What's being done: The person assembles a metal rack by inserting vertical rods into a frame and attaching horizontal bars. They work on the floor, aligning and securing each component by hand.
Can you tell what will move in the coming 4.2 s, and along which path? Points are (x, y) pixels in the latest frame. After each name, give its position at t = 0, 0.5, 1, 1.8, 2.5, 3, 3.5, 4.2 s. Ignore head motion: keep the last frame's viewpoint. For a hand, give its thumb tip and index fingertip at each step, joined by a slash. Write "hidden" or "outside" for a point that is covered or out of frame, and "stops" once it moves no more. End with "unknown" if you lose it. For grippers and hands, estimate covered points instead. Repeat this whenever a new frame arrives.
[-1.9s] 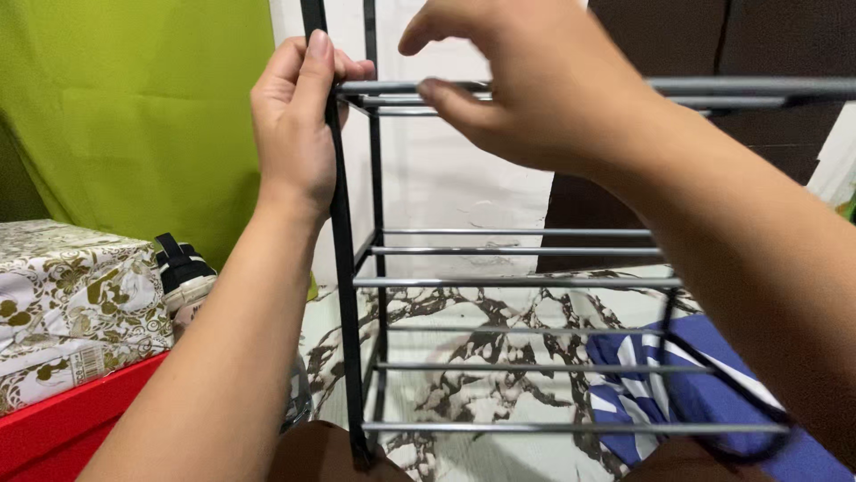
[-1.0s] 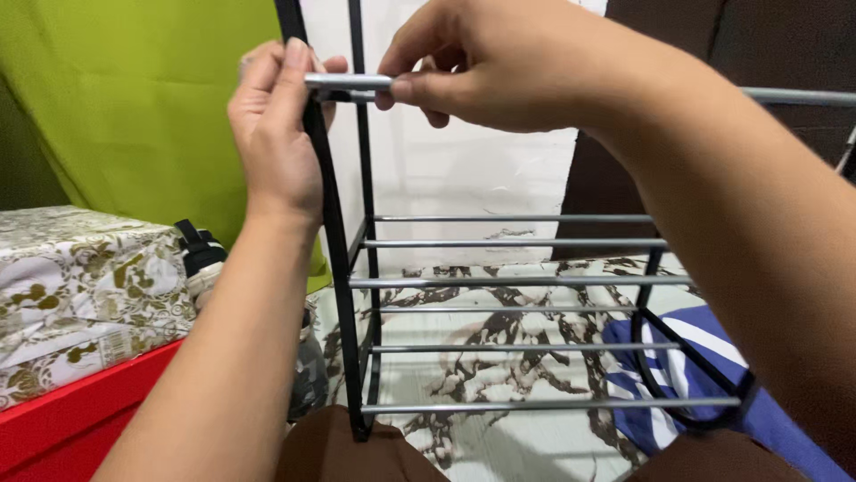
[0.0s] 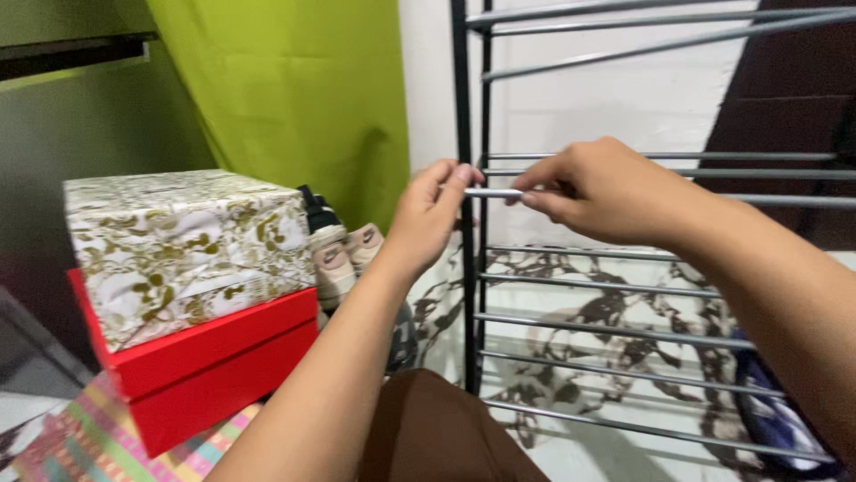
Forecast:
black metal shoe rack with silver rods: (629, 241) (620, 246) (617, 257) (618, 261) (622, 269) (626, 269) (624, 269) (642, 279)
left hand: (464, 168)/(478, 186) (469, 172)/(477, 191) (479, 173)/(487, 193) (480, 180)/(492, 200) (483, 192)/(498, 212) (470, 124)/(528, 163) (485, 132)/(542, 168) (460, 111)/(537, 172)
right hand: (524, 202)/(516, 189) (538, 210)/(540, 204) (545, 218)/(549, 208) (557, 229)/(562, 219) (558, 238)/(563, 227) (542, 242)/(567, 255) (544, 250)/(567, 259) (576, 250)/(615, 264)

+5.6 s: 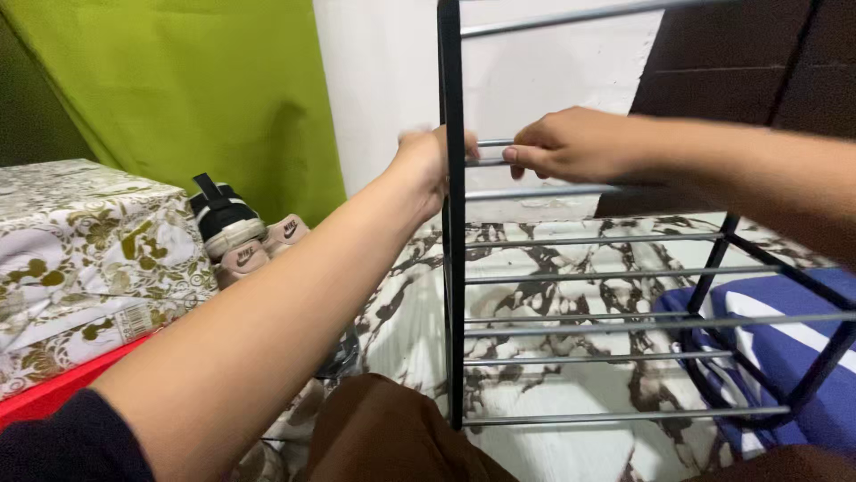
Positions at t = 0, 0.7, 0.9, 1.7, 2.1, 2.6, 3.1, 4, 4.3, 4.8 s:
black metal shoe rack with silver rods: (615, 221) (596, 224) (600, 220) (613, 196) (614, 193) (624, 177) (624, 180) (626, 180) (627, 167) (629, 176)
left hand: (471, 149)/(462, 140) (435, 132)/(456, 148) (434, 131)/(456, 152) (468, 148)/(472, 142) outside/(415, 9) outside outside outside outside outside
right hand: (506, 159)/(524, 175) (467, 172)/(504, 194) (465, 172)/(499, 194) (468, 130)/(468, 111) (518, 23)/(502, 25) outside outside outside outside outside

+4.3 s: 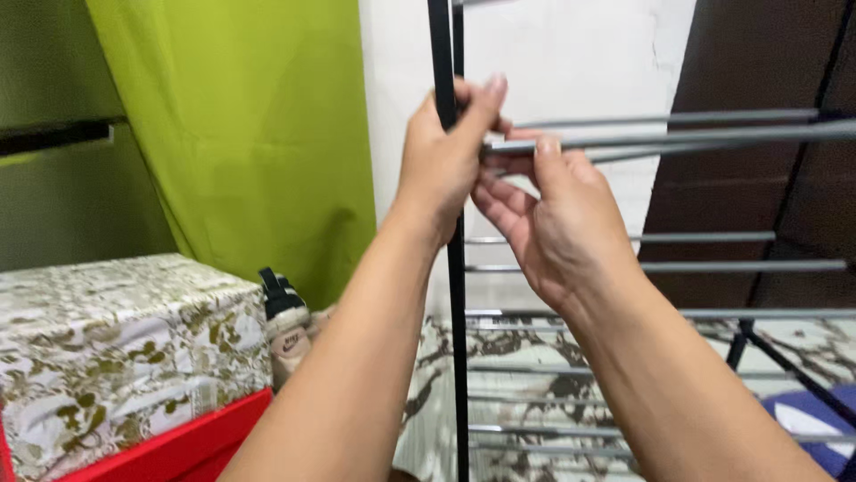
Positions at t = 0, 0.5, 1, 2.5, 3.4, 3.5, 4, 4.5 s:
black metal shoe rack with silver rods: (629, 274) (633, 281) (637, 281) (652, 294) (645, 297) (645, 300) (652, 297) (641, 295)
left hand: (489, 79)/(487, 107) (502, 50)/(525, 100) (457, 44)/(505, 110) (498, 114)/(505, 136) (487, 114)/(520, 119) (476, 97)/(519, 105) (497, 76)/(516, 81) (487, 82)/(520, 114)
right hand: (550, 121)/(503, 133) (765, 84)/(748, 125) (748, 90)/(746, 140) (558, 121)/(538, 119) (568, 145)/(550, 133) (560, 137)/(533, 126) (594, 111)/(538, 123) (589, 116)/(531, 129)

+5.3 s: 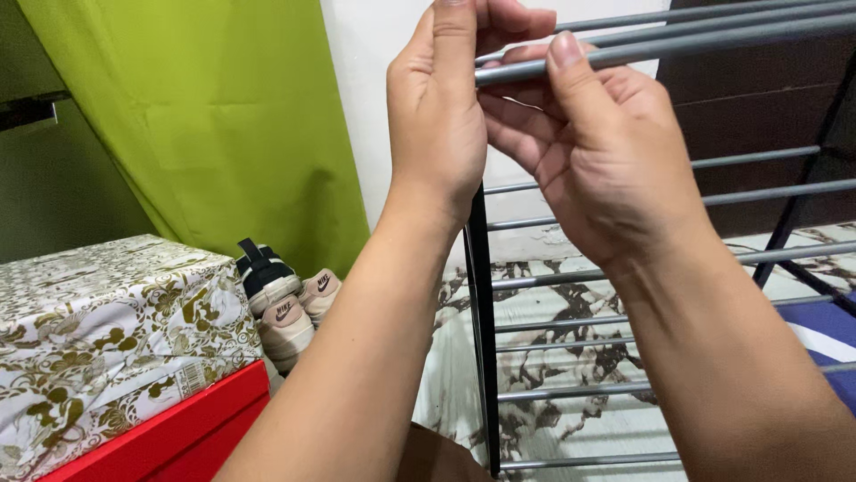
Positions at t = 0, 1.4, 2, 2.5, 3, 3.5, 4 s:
black metal shoe rack with silver rods: (642, 234) (645, 233) (661, 238) (659, 212) (666, 223) (646, 222) (647, 214)
left hand: outside/(525, 29) outside outside/(475, 20) (516, 71)/(523, 82) (474, 63)/(494, 61) (477, 56)/(486, 21) (476, 61)/(473, 35)
right hand: (569, 32)/(510, 56) (652, 35)/(630, 42) (701, 2)/(687, 55) (662, 82)/(611, 65) (562, 21)/(538, 31) (567, 43)/(567, 52) (568, 19)/(576, 32)

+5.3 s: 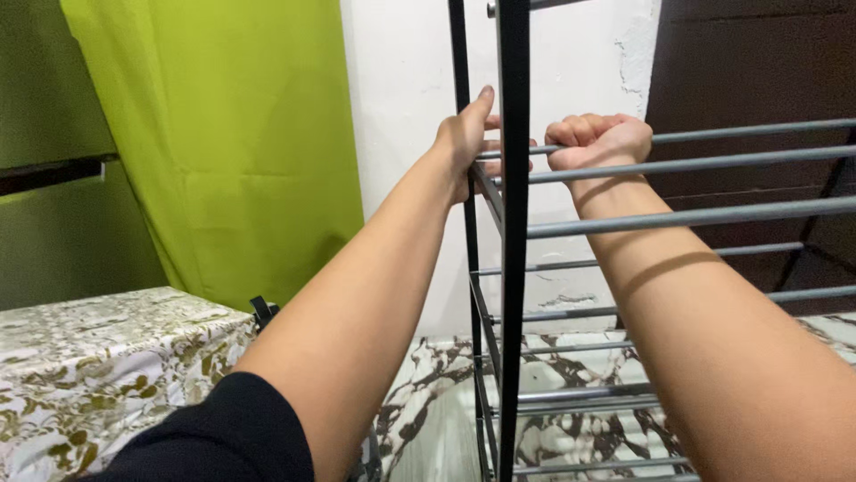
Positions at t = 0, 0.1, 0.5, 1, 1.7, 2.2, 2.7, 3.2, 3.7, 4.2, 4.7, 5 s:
black metal shoe rack with silver rods: (655, 274) (653, 276) (653, 265) (709, 269) (708, 437) outside outside outside outside outside outside outside
left hand: (483, 90)/(509, 123) (482, 88)/(512, 123) (477, 95)/(490, 115) (504, 134)/(502, 129) (489, 302)/(467, 288) (422, 399)/(423, 386) (437, 433)/outside (444, 439)/outside (455, 454)/outside outside outside outside
right hand: (609, 125)/(615, 139) (604, 124)/(612, 137) (753, 236)/(700, 198) outside outside outside outside outside outside outside outside outside

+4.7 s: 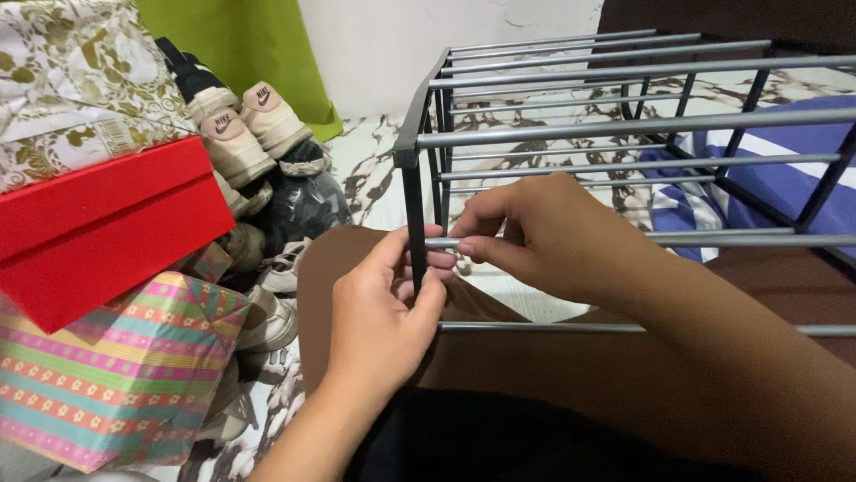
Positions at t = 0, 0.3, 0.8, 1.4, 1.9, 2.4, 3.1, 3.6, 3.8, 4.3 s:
left hand: (438, 271)/(442, 235) (447, 275)/(456, 246) (446, 277)/(455, 249) (396, 214)/(443, 222) (443, 164)/(491, 207) (443, 196)/(456, 215) outside/(406, 21) outside outside/(382, 10) (381, 247)/(426, 259)
right hand: (462, 253)/(459, 242) (473, 260)/(470, 249) (482, 272)/(470, 255) (487, 262)/(515, 274) (467, 260)/(499, 278) (455, 264)/(503, 288) (526, 138)/(572, 168) (501, 139)/(560, 166) (493, 142)/(539, 161) (503, 368)/(478, 326)

